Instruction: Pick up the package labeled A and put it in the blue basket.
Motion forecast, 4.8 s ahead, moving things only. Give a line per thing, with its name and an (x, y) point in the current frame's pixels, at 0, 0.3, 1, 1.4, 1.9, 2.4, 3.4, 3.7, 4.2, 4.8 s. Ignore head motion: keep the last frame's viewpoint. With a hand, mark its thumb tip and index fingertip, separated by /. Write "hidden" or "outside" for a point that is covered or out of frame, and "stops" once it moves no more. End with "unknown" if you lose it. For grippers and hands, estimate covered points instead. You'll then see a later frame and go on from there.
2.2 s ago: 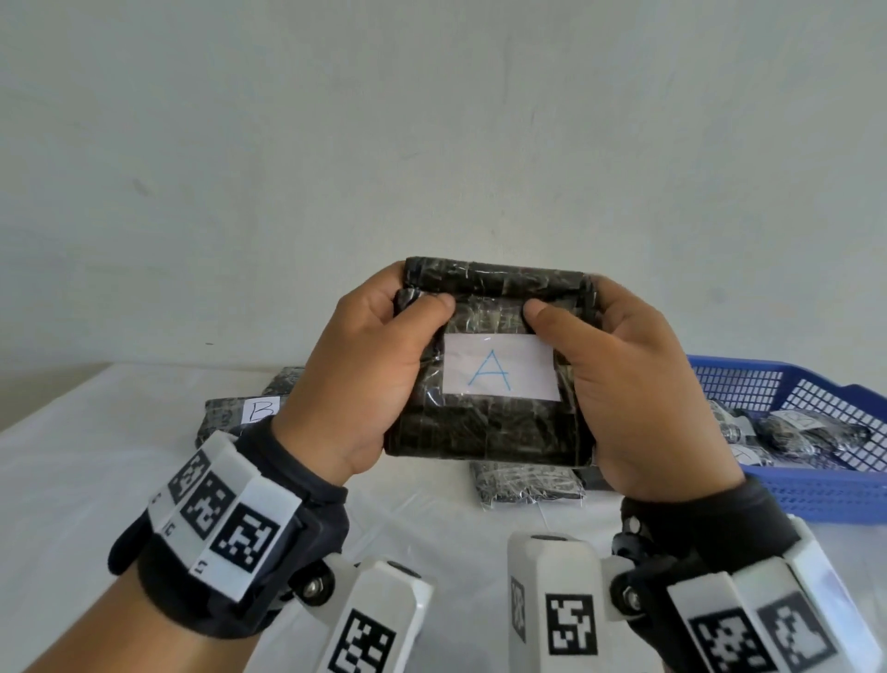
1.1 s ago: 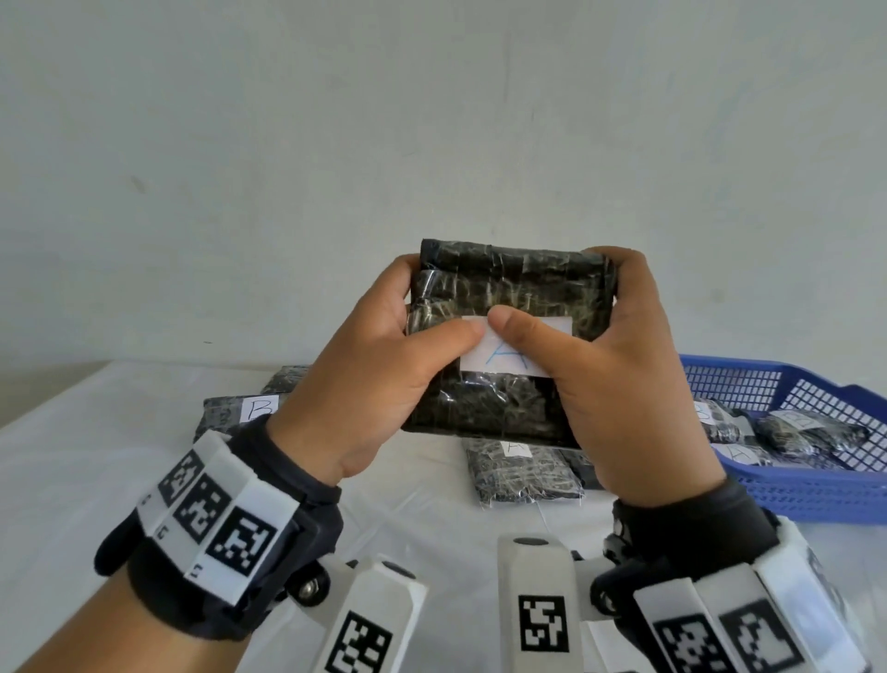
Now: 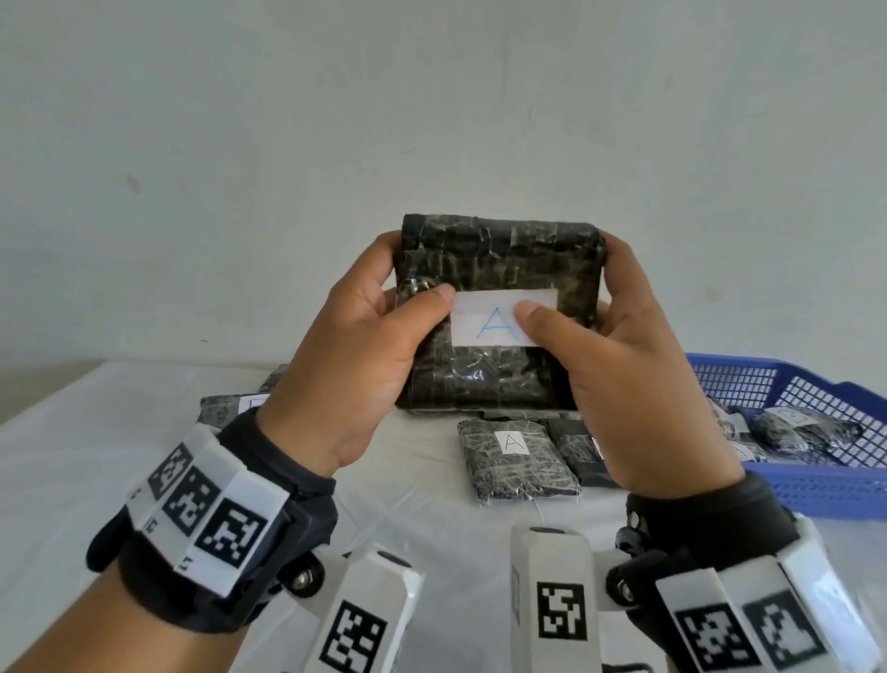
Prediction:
square dark wrapped package labeled A: (499, 312) (503, 310) (502, 315) (509, 299) (494, 289) (487, 281) (500, 307) (486, 305) (499, 297) (490, 299)
left hand: (449, 296)/(462, 254) (451, 314)/(460, 268) (456, 317)/(465, 261) (467, 320)/(467, 245) (474, 334)/(465, 238) (451, 318)/(459, 227) (444, 294)/(465, 281) (430, 303)/(444, 316) (471, 308)/(469, 296) (463, 293)/(471, 285)
right hand: (523, 302)/(538, 255) (537, 312)/(551, 258) (503, 320)/(545, 264) (545, 307)/(588, 260) (496, 317)/(534, 249) (537, 331)/(532, 245) (558, 281)/(546, 285) (499, 339)/(553, 222) (514, 303)/(569, 246) (522, 310)/(524, 281)

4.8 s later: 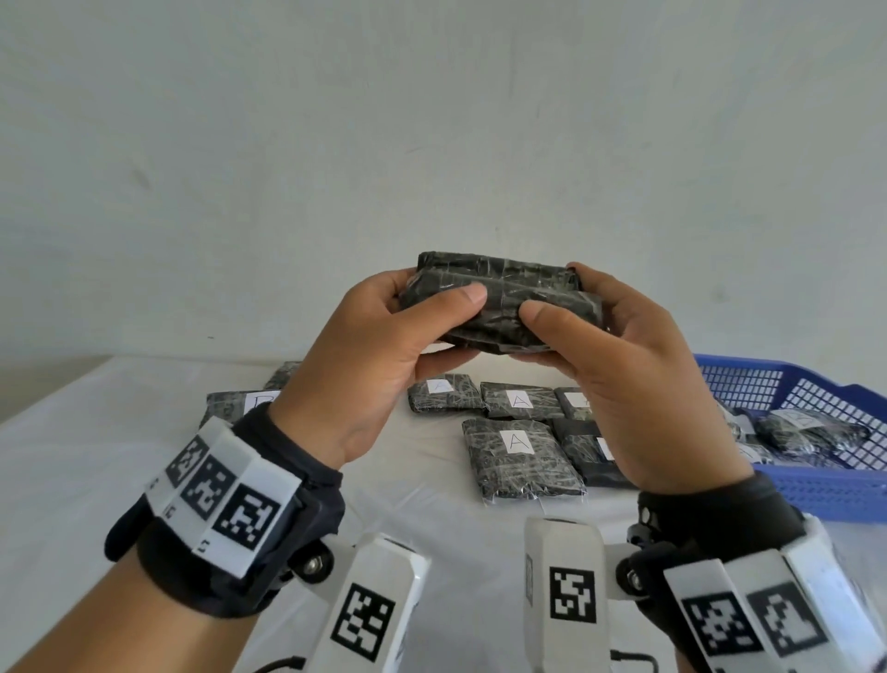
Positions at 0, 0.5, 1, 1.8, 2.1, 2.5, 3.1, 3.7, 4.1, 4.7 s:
square dark wrapped package labeled A: (499, 300) (503, 288) (494, 304) (501, 356) (505, 351) (509, 314) (504, 291) (511, 317) (488, 295) (510, 310)
left hand: (472, 294)/(479, 286) (459, 286)/(469, 276) (452, 263)/(463, 275) (468, 309)/(484, 306) (470, 328)/(489, 291) (469, 323)/(483, 265) (472, 322)/(477, 257) (468, 309)/(494, 325) (457, 280)/(456, 271) (479, 291)/(471, 296)
right hand: (531, 311)/(532, 283) (562, 298)/(549, 280) (552, 277)/(519, 316) (532, 300)/(535, 307) (525, 316)/(543, 294) (544, 308)/(555, 263) (517, 317)/(543, 245) (533, 348)/(566, 229) (493, 334)/(539, 266) (540, 302)/(548, 274)

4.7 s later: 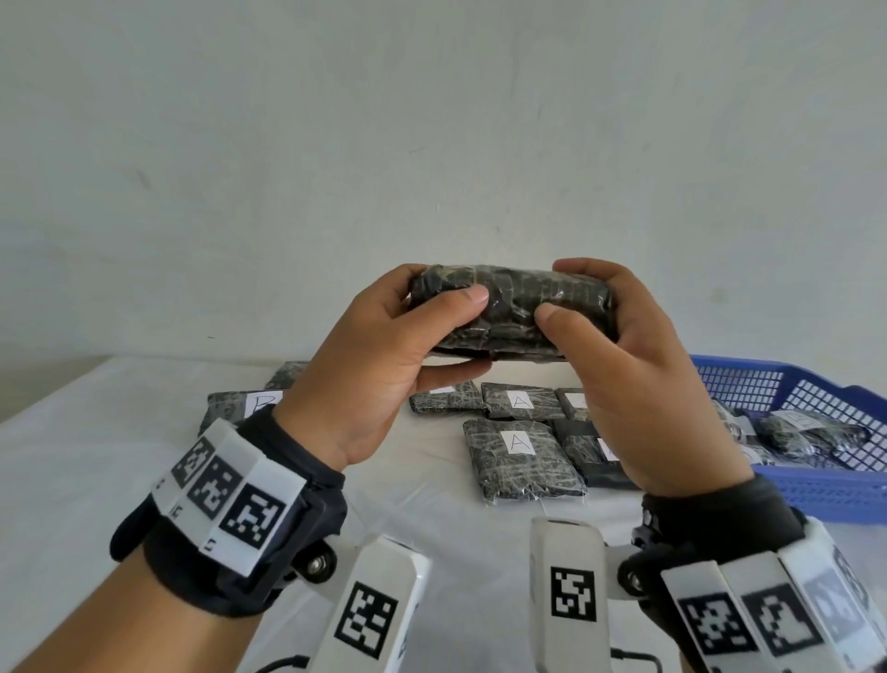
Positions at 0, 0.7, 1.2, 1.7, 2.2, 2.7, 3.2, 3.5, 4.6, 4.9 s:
square dark wrapped package labeled A: (511, 311) (516, 305) (513, 309) (509, 316) (488, 309) (514, 326) (505, 328) (503, 343) (491, 320) (488, 313)
left hand: (481, 291)/(473, 297) (477, 286)/(474, 284) (468, 270)/(486, 270) (459, 260)/(473, 275) (472, 290)/(494, 315) (470, 314)/(490, 339) (476, 320)/(506, 336) (479, 352)/(499, 302) (462, 319)/(488, 291) (432, 316)/(463, 293)
right hand: (541, 302)/(550, 275) (567, 288)/(541, 287) (546, 282)/(533, 287) (542, 302)/(549, 278) (498, 315)/(510, 273) (575, 330)/(522, 344) (548, 318)/(510, 339) (547, 295)/(522, 312) (546, 315)/(534, 313) (545, 315)/(539, 306)

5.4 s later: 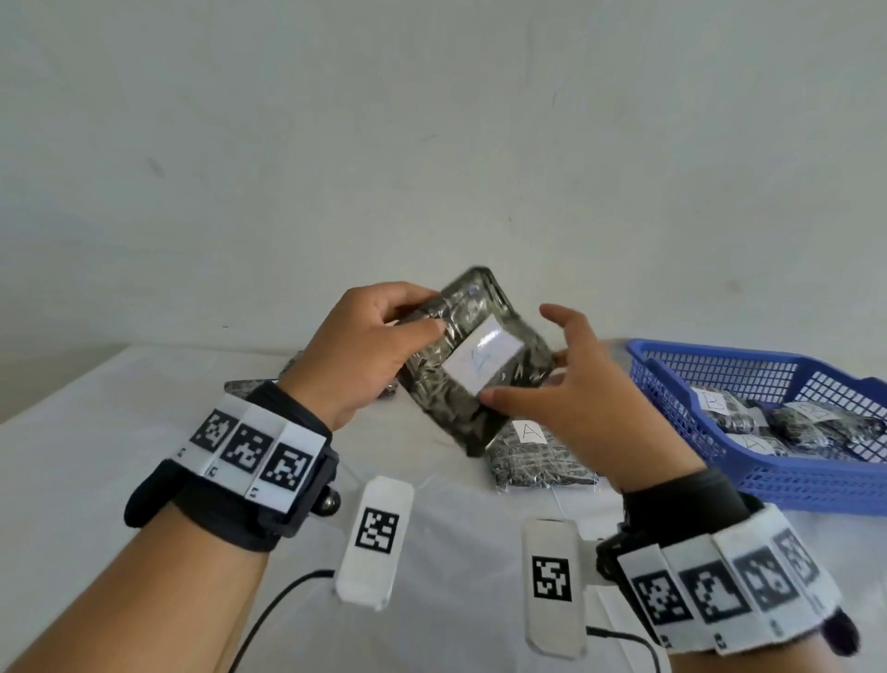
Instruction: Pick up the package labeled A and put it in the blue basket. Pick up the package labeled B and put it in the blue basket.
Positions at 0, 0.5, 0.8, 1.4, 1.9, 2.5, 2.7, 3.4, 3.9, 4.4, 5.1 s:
square dark wrapped package labeled A: (474, 359) (424, 429) (411, 449) (433, 445) stops
oblong dark wrapped package labeled B: (256, 387) (256, 387) (248, 421) (338, 387) (621, 283) (608, 285) (613, 282) (596, 276) (600, 269) (592, 260) (601, 273)
left hand: (439, 321)/(451, 299) (364, 372)/(352, 362) (317, 409)/(295, 371) (415, 430)/(415, 354) (515, 266)/(499, 272) (529, 247)/(516, 266) (498, 243)/(507, 259) (479, 240)/(494, 220) (504, 260)/(492, 215) (472, 237)/(506, 228) (518, 277)/(515, 249)
right hand: (480, 400)/(533, 303) (451, 407)/(473, 389) (354, 447)/(406, 417) (427, 342)/(447, 339) (630, 239)/(611, 233) (564, 255)/(604, 221) (587, 241)/(603, 222) (616, 249)/(612, 220) (573, 261)/(626, 194) (645, 251)/(630, 214) (567, 269)/(588, 237)

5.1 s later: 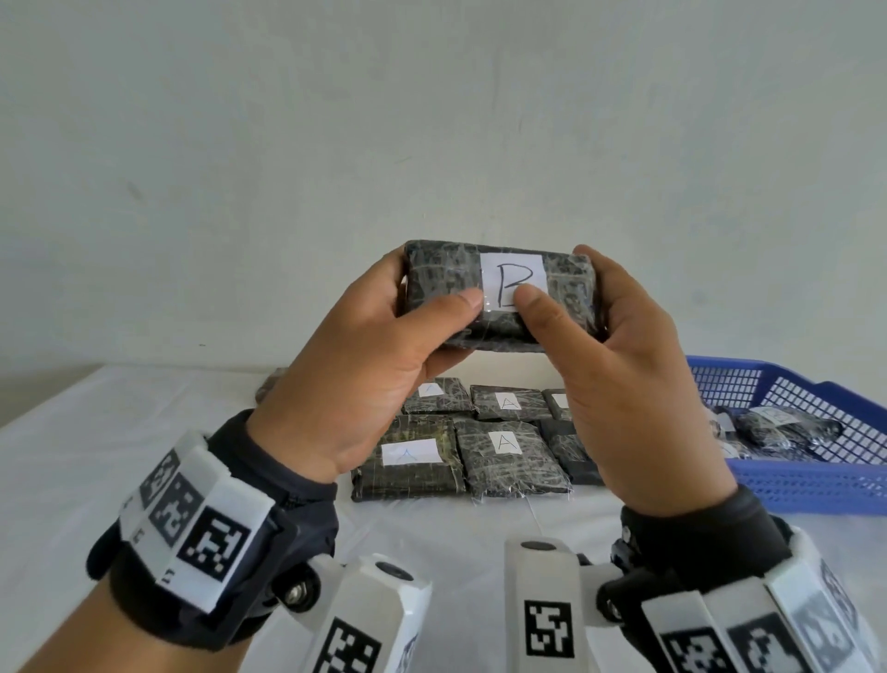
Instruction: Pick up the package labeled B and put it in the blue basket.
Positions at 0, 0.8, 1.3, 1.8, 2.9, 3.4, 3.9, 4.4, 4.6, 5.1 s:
oblong dark wrapped package labeled B: (502, 296) (523, 298) (509, 295) (512, 294) (511, 309) (512, 305) (501, 299) (509, 319) (511, 312) (503, 299)
left hand: (475, 295)/(476, 267) (448, 252)/(491, 294) (474, 253)/(485, 279) (448, 256)/(494, 281) (483, 268)/(485, 288) (456, 261)/(475, 279) (454, 276)/(476, 280) (452, 270)/(489, 305) (444, 269)/(476, 292) (466, 284)/(472, 299)
right hand: (521, 286)/(547, 255) (576, 254)/(540, 272) (548, 279)/(528, 280) (563, 260)/(534, 273) (551, 264)/(586, 251) (568, 261)/(569, 263) (571, 265)/(538, 274) (518, 300)/(540, 243) (552, 278)/(528, 290) (529, 294)/(525, 286)

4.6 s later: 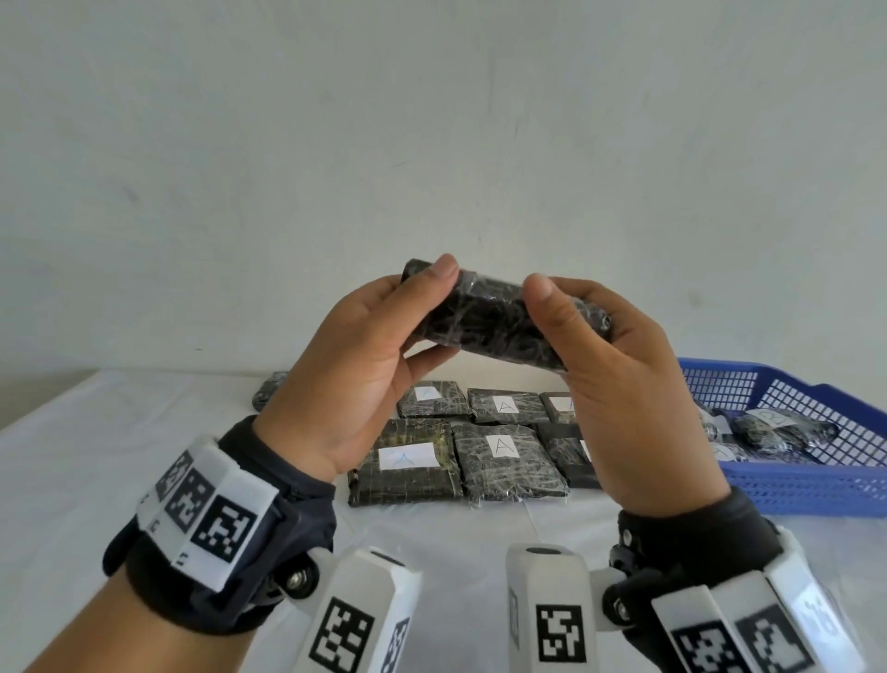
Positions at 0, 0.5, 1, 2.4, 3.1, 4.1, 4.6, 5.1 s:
oblong dark wrapped package labeled B: (504, 316) (497, 304) (499, 308) (478, 346) (507, 343) (470, 340) (373, 385) (291, 431)
left hand: (438, 273)/(470, 296) (460, 289)/(466, 303) (430, 275)/(468, 303) (478, 338)/(478, 321) (479, 326)/(481, 315) (456, 339)/(460, 298) (365, 441)/(385, 360) (270, 460)/(303, 404)
right hand: (545, 283)/(522, 294) (522, 298)/(519, 290) (516, 310)/(530, 284) (497, 357)/(535, 297) (521, 333)/(502, 320) (479, 376)/(525, 279) (396, 400)/(423, 381) (386, 515)/(392, 412)

